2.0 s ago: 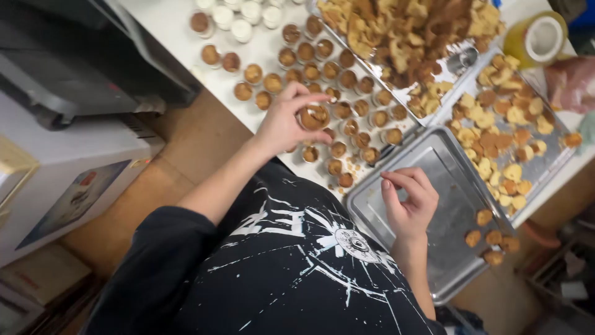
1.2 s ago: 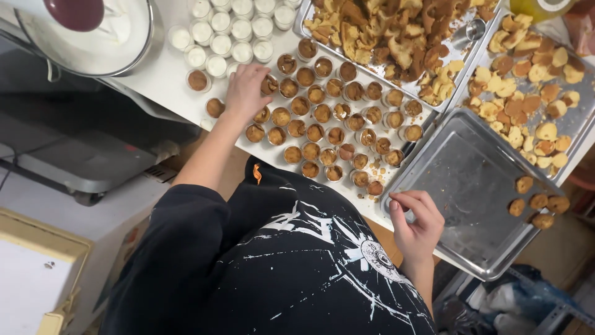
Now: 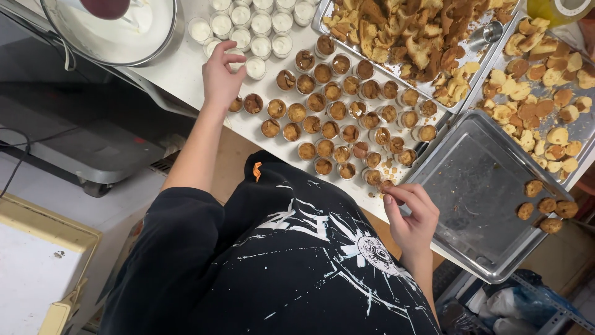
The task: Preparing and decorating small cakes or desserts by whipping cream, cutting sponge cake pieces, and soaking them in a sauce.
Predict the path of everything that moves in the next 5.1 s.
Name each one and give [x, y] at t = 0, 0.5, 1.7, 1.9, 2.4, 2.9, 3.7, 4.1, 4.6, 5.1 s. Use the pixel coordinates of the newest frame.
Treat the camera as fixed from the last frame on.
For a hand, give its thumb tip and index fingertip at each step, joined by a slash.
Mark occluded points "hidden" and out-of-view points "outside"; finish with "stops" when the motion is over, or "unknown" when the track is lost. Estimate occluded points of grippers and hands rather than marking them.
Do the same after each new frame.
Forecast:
small clear cup of cream: [255, 68] [256, 71] [411, 183] [414, 205] [436, 217] [449, 216] [448, 217] [455, 221] [458, 222] [467, 230]
small clear cup of cream: [234, 61] [221, 73] stops
round soaked sponge piece: [524, 211] [524, 211] [524, 211] [504, 199] [483, 194] [482, 225] [479, 230] [485, 235] [498, 240] [504, 246]
left hand: [245, 70]/[236, 45] [260, 81]/[249, 60] [437, 214]/[442, 181] [441, 234]/[444, 199] [464, 242]/[466, 213] [475, 242]/[478, 211] [475, 243]/[475, 211] [480, 249]/[486, 216] [485, 247]/[491, 217] [492, 256]/[500, 227]
right hand: [387, 194]/[388, 188] [389, 198]/[390, 192] [494, 220]/[496, 218] [501, 202]/[509, 202] [478, 191]/[483, 194] [475, 224]/[484, 211] [475, 224]/[481, 219] [486, 225]/[492, 222] [491, 239]/[497, 229] [499, 255]/[506, 244]

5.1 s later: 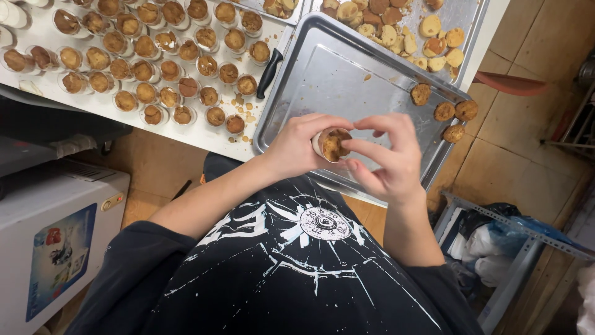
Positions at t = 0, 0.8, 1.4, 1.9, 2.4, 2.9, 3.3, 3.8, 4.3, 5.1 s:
small clear cup of cream: [331, 144] [333, 142] [332, 142] [334, 140] [320, 143] [242, 152] [220, 148] [217, 120] [192, 108] [192, 108]
small clear cup of cream: [10, 14] [10, 14] [10, 14] [10, 14] [10, 14] [10, 14] [10, 14] [10, 14] [10, 14] [259, 118]
round soaked sponge piece: [335, 144] [336, 141] [336, 141] [337, 140] [321, 142] [241, 151] [218, 148] [215, 119] [192, 108] [192, 108]
left hand: [348, 165]/[350, 128] [348, 163]/[349, 124] [345, 162]/[348, 125] [348, 158]/[348, 123] [335, 161]/[330, 125] [254, 167]/[244, 138] [215, 170]/[209, 144] [11, 63]/outside [35, 39]/[2, 10] [273, 134]/[267, 97]
right hand: [344, 160]/[343, 143] [347, 161]/[347, 146] [341, 174]/[340, 155] [340, 170]/[339, 150] [317, 176]/[318, 149] [246, 169]/[236, 128] [214, 164]/[208, 128] [206, 122]/[198, 92] [240, 121]/[253, 99] [422, 119]/[432, 117]

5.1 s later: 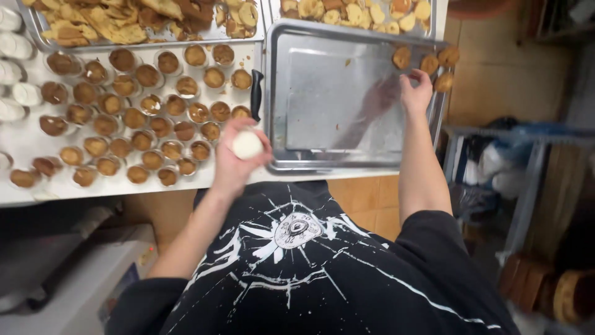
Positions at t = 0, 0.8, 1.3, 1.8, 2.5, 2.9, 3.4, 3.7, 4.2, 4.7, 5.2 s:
small clear cup of cream: [246, 145] [264, 154] [264, 158] [210, 177] [179, 184] [172, 189] stops
round soaked sponge piece: [402, 58] [360, 75] [248, 172] [163, 201] [82, 229] [97, 222] [102, 223] [107, 221] [109, 220] [109, 221] [102, 223]
left hand: [264, 153]/[246, 122] [290, 166]/[270, 136] [285, 167]/[269, 136] [231, 184]/[213, 152] [205, 193]/[180, 155] [203, 196]/[176, 156] [202, 199]/[173, 159] [204, 200]/[176, 161] [200, 193]/[170, 160] [200, 195]/[173, 162] [202, 198]/[173, 161]
right hand: [404, 75]/[414, 69] [360, 72]/[360, 69] [272, 161]/[269, 151] [215, 174]/[212, 156] [178, 203]/[159, 190] [178, 204]/[160, 194] [183, 195]/[170, 179] [192, 196]/[175, 176] [191, 194]/[182, 180] [188, 199]/[177, 182] [179, 205]/[167, 196]

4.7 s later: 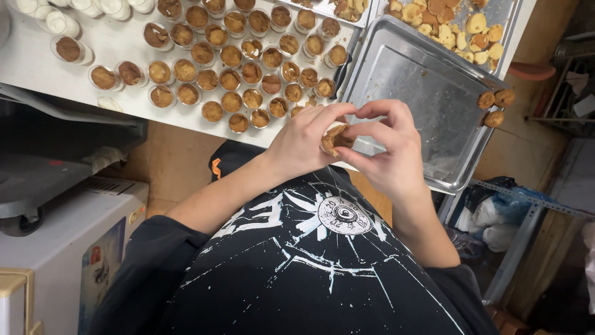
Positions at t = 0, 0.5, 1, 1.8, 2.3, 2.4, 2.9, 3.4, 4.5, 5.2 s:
small clear cup of cream: [337, 140] [338, 138] [339, 139] [341, 141] [341, 141] [341, 141] [343, 144] [346, 144] [348, 135] [359, 131]
round soaked sponge piece: [337, 140] [339, 138] [340, 140] [342, 141] [342, 141] [342, 141] [343, 145] [348, 144] [350, 135] [359, 131]
left hand: [350, 151]/[353, 110] [349, 155]/[353, 109] [354, 155]/[353, 108] [359, 159]/[356, 113] [357, 159]/[358, 113] [356, 159]/[358, 113] [358, 165]/[359, 113] [360, 163]/[363, 115] [359, 151]/[362, 114] [371, 144]/[364, 86]
right hand: [339, 151]/[348, 130] [336, 153]/[341, 139] [336, 153]/[342, 142] [353, 153]/[356, 132] [352, 160]/[356, 140] [351, 163]/[356, 142] [337, 169]/[344, 134] [350, 174]/[359, 152] [342, 179]/[349, 142] [350, 148]/[375, 106]

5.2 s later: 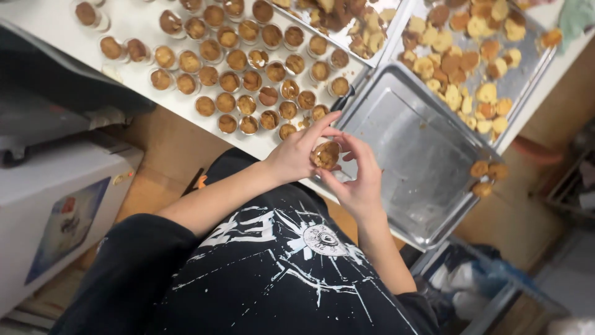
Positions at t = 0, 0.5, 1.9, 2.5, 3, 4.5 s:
small clear cup of cream: [325, 154] [348, 57] [357, 86] stops
small clear cup of cream: [68, 11] [68, 11] [169, 32] [358, 168] [337, 177] [236, 155]
round soaked sponge piece: [325, 154] [348, 57] [357, 86] stops
round soaked sponge piece: [482, 189] [482, 189] [482, 189] [482, 189] [502, 214] [253, 149]
left hand: [339, 169]/[337, 113] [225, 112]/[201, 73] [165, 41]/outside [346, 182]/[351, 152] [343, 185]/[336, 154] [266, 175]/[269, 138]
right hand: [317, 170]/[344, 134] [339, 66]/[356, 47] [397, 162]/[418, 157] [472, 181]/[480, 183] [467, 178]/[480, 176] [257, 166]/[249, 153]

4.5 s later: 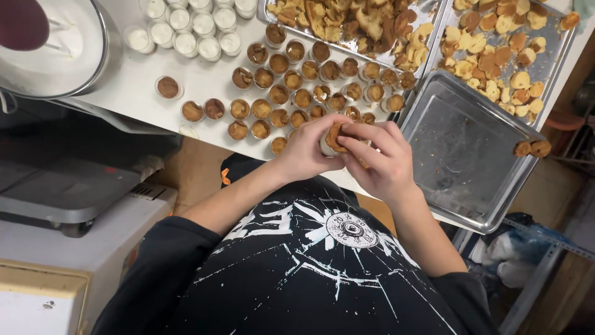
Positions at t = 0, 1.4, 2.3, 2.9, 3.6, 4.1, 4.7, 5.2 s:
small clear cup of cream: [335, 140] [332, 151] [341, 153] [329, 153] [215, 60] [222, 86] stops
small clear cup of cream: [209, 48] [209, 48] [209, 48] [209, 48] [209, 48] [209, 48] [202, 60] [399, 149]
round soaked sponge piece: [337, 137] [333, 148] [342, 153] [329, 152] [215, 60] [222, 86] stops
left hand: [348, 161]/[351, 124] [339, 170]/[349, 132] [348, 170]/[358, 135] [340, 167]/[348, 133] [229, 72]/[215, 43] [211, 53]/[192, 7] [207, 76]/[176, 42] [400, 161]/[401, 116]
right hand: [344, 152]/[344, 138] [319, 183]/[332, 146] [337, 182]/[355, 147] [322, 183]/[341, 142] [354, 170]/[356, 146] [361, 179]/[363, 156] [458, 168]/[456, 166] [507, 150]/[510, 156]

